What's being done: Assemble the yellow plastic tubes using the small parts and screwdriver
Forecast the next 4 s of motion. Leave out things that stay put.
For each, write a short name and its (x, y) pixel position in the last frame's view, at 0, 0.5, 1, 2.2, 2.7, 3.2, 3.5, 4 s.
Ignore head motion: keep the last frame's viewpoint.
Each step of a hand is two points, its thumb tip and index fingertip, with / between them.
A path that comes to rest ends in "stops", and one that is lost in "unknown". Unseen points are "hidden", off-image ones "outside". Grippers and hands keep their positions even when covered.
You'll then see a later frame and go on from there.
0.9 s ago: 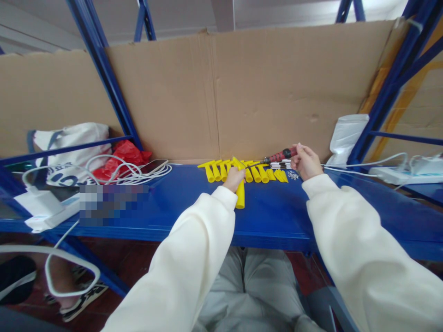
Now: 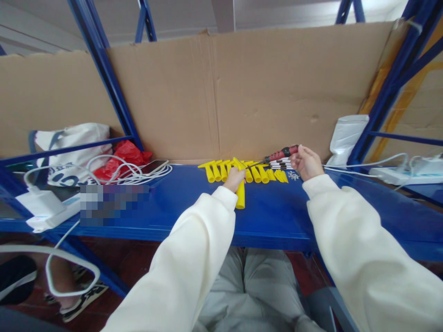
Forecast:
red and black screwdriver: (278, 155) (280, 157) (279, 154) (280, 157) (283, 159) (279, 169) (266, 180) (261, 184)
right hand: (294, 141)/(295, 149) (295, 142)/(299, 151) (293, 142)/(299, 151) (293, 143)/(300, 151) (297, 145)/(304, 151) (291, 155)/(296, 158) (277, 173)/(280, 175) (271, 178)/(273, 181)

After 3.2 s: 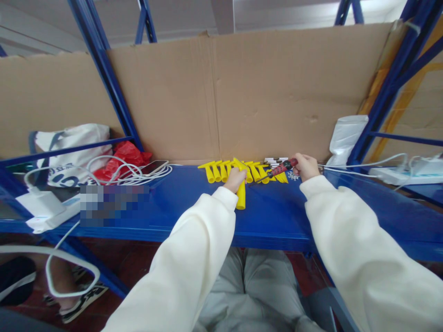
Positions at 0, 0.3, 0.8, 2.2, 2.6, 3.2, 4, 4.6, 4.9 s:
red and black screwdriver: (278, 170) (266, 180) (260, 184) stops
yellow T-shaped plastic tube: (242, 187) (242, 187) (242, 188) (245, 184) (247, 184) (254, 186) (254, 185) (251, 186) (249, 187)
left hand: (245, 173)/(247, 173) (246, 173)/(245, 172) (246, 173)/(248, 173) (250, 179)/(246, 164) (251, 179)/(248, 164) (262, 181)/(263, 165) (263, 179)/(263, 162) (259, 179)/(261, 163) (256, 183)/(263, 166)
right hand: (290, 155)/(296, 158) (276, 174)/(280, 176) (271, 178)/(273, 182) (294, 179)/(290, 180) (287, 174)/(285, 176) (269, 169)/(270, 171) (268, 166)/(273, 165) (268, 166)/(270, 170) (268, 167)/(270, 170)

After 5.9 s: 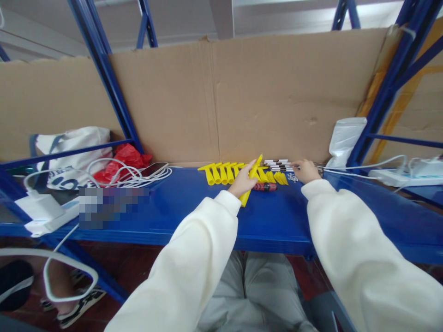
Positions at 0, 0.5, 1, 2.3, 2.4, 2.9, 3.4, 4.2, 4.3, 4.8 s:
red and black screwdriver: (260, 186) (260, 186) (260, 186) (260, 186) (260, 186) (260, 186) (260, 186) (263, 186) (264, 185) (264, 173)
yellow T-shaped plastic tube: (249, 184) (248, 183) (249, 184) (255, 192) (255, 192) (255, 192) (255, 191) (250, 187) (250, 187) (245, 182)
left hand: (256, 180)/(258, 158) (252, 175)/(248, 153) (257, 177)/(250, 159) (267, 187)/(265, 167) (266, 187)/(265, 168) (266, 187)/(267, 167) (268, 185)/(269, 165) (264, 175)/(254, 160) (262, 175)/(251, 160) (249, 170)/(238, 159)
right hand: (293, 168)/(288, 166) (297, 178)/(294, 179) (298, 178)/(295, 181) (271, 169)/(272, 170) (271, 169)/(271, 170) (271, 169)/(270, 169) (268, 167)/(267, 166) (264, 183)/(271, 183) (266, 191)/(272, 189) (272, 162)/(279, 165)

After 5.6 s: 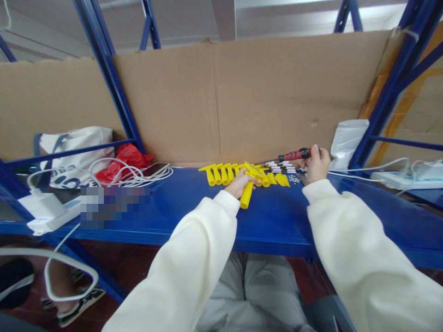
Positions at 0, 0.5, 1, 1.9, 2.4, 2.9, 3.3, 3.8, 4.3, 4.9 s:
red and black screwdriver: (291, 156) (288, 157) (288, 157) (285, 158) (283, 155) stops
right hand: (316, 141)/(311, 150) (310, 143)/(308, 151) (310, 143)/(308, 151) (302, 145)/(304, 147) (298, 144)/(304, 152) (299, 143)/(301, 152) (300, 143)/(299, 150) (301, 143)/(302, 152) stops

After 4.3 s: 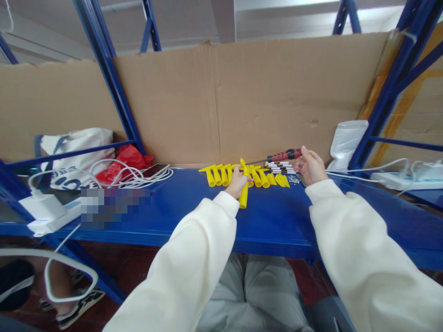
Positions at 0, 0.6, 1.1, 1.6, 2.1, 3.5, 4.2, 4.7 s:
red and black screwdriver: (282, 156) (281, 155) (280, 155) (283, 157) (286, 164) (265, 189) stops
left hand: (255, 177)/(246, 164) (256, 176)/(246, 165) (255, 177)/(245, 164) (255, 177)/(246, 165) (253, 177)/(242, 163) (252, 181)/(244, 167) (254, 180)/(251, 171) (255, 180)/(252, 172)
right hand: (300, 144)/(303, 154) (299, 143)/(302, 154) (297, 145)/(298, 152) (297, 146)/(301, 155) (298, 146)/(307, 157) (277, 183)/(280, 187) (309, 174)/(308, 166) (310, 171)/(307, 164)

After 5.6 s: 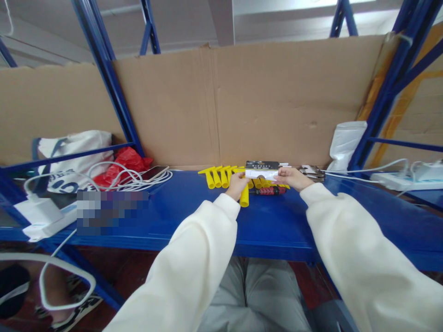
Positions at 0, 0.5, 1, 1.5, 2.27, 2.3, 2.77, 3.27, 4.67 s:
yellow T-shaped plastic tube: (244, 192) (235, 182) (227, 172) (262, 192) (270, 192) (270, 192) (271, 191) (335, 183) hidden
black and white card sleeve: (262, 171) (261, 174) (259, 173) (257, 169) (254, 170) (253, 170) (255, 171) (318, 159) hidden
right hand: (268, 179)/(278, 176) (269, 179)/(277, 175) (267, 176)/(274, 174) (265, 169)/(272, 170) (263, 174)/(267, 171) (262, 175)/(266, 172) (263, 186)/(255, 184) (323, 177)/(312, 170) (347, 177)/(343, 177)

